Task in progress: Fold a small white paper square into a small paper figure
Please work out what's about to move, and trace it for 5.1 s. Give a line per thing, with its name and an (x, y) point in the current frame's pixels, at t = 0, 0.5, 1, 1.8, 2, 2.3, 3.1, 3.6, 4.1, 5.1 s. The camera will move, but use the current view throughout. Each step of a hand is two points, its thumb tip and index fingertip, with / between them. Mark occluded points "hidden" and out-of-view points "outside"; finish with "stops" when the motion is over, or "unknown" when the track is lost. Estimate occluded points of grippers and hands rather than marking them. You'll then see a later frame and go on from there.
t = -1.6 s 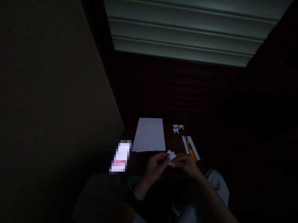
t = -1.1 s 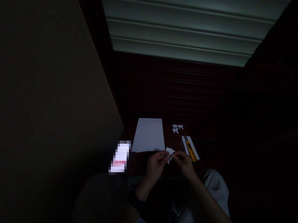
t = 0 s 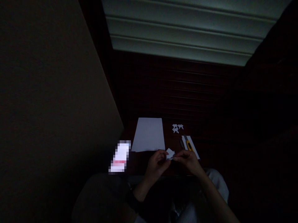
left hand: (171, 161)/(169, 156) (171, 159)/(170, 157) (171, 158)/(169, 157) (170, 157)/(168, 157) (171, 158)/(168, 159) (170, 156)/(166, 151) (171, 157)/(166, 148) (171, 157)/(166, 149) (170, 156)/(165, 148) (172, 160)/(167, 151)
right hand: (175, 158)/(176, 158) (176, 157)/(177, 156) (176, 155)/(178, 153) (176, 156)/(177, 157) (176, 156)/(177, 158) (175, 156)/(177, 157) (175, 154)/(179, 155) (175, 155)/(179, 153) (175, 158)/(177, 150) (174, 156)/(181, 152)

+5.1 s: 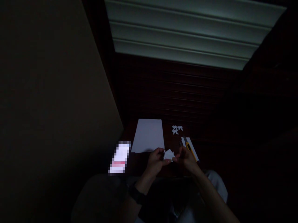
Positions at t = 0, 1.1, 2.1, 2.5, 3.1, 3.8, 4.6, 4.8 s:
small folded white paper: (169, 155) (167, 156) (168, 156) (167, 151) (169, 162) (169, 157) stops
left hand: (172, 161)/(167, 152) (171, 162)/(167, 154) (170, 161)/(166, 154) (166, 156)/(167, 155) (167, 159)/(169, 158) (164, 154)/(167, 157) (167, 157)/(171, 159) (167, 156)/(170, 157)
right hand: (174, 157)/(181, 154) (174, 159)/(179, 158) (173, 159)/(180, 157) (174, 157)/(179, 159) (177, 166)/(173, 160) (176, 160)/(172, 158) (173, 162)/(171, 160) (174, 158)/(172, 158)

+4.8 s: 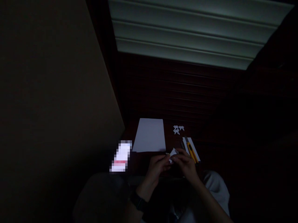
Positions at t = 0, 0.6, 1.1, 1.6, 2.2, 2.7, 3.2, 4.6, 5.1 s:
left hand: (168, 156)/(172, 157) (168, 156)/(172, 156) (170, 157)/(173, 159) (168, 155)/(171, 157) (168, 154)/(171, 156) (168, 156)/(171, 157) (168, 155)/(171, 157) (167, 157)/(168, 161) (167, 156)/(170, 159)
right hand: (175, 158)/(173, 158) (175, 156)/(174, 156) (176, 152)/(175, 154) (175, 153)/(175, 153) (174, 152)/(178, 148) (174, 153)/(176, 148) (174, 152)/(176, 149) (176, 158)/(175, 148) (175, 161)/(173, 161)

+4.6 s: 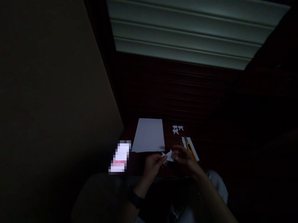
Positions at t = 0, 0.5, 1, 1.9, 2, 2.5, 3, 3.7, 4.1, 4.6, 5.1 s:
left hand: (166, 157)/(167, 161) (166, 156)/(169, 159) (168, 158)/(168, 154) (169, 159)/(168, 153) (168, 159)/(170, 154) (168, 157)/(168, 157) (167, 156)/(167, 157) (168, 160)/(170, 153) (167, 160)/(171, 155) (167, 160)/(167, 156) (166, 159)/(165, 157)
right hand: (175, 158)/(174, 148) (174, 161)/(173, 161) (174, 157)/(173, 157) (174, 156)/(171, 157) (173, 156)/(172, 157) (172, 156)/(171, 157) (172, 156)/(169, 157) (171, 157)/(170, 159) (171, 159)/(172, 160) (170, 158)/(170, 156) (169, 160)/(168, 158)

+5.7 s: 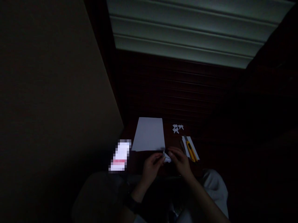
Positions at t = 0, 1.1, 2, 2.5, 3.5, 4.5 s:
small folded white paper: (166, 157) (165, 160) (164, 162) (166, 164) (165, 165) (165, 168)
left hand: (164, 158)/(164, 155) (163, 164)/(165, 160) (163, 165)/(167, 163) (167, 170)/(167, 165) stops
right hand: (172, 154)/(170, 151) (168, 164)/(164, 161) (168, 164)/(164, 162) (168, 165)/(167, 167) (169, 167)/(167, 167) (168, 168)/(168, 168)

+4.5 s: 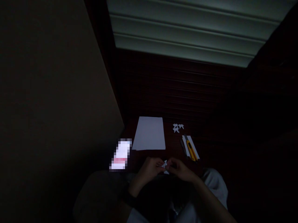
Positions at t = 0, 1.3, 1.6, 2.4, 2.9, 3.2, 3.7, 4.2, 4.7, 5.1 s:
small folded white paper: (165, 167) (167, 171) (166, 168) (163, 160) (162, 164) (163, 163) (163, 161) (165, 162) (164, 161) (164, 160)
left hand: (165, 169)/(166, 166) (166, 172)/(167, 169) (166, 170)/(166, 166) (159, 157)/(161, 156) (161, 157)/(163, 159) (161, 157)/(163, 159) (161, 156)/(163, 157) (164, 156)/(165, 157) stops
right hand: (168, 167)/(168, 167) (167, 168)/(170, 169) (168, 168)/(168, 167) (168, 165)/(164, 163) (166, 167)/(164, 161) (168, 162)/(166, 164) (167, 163)/(165, 164) (168, 162)/(166, 165) (167, 162)/(166, 164) (167, 162)/(166, 162)

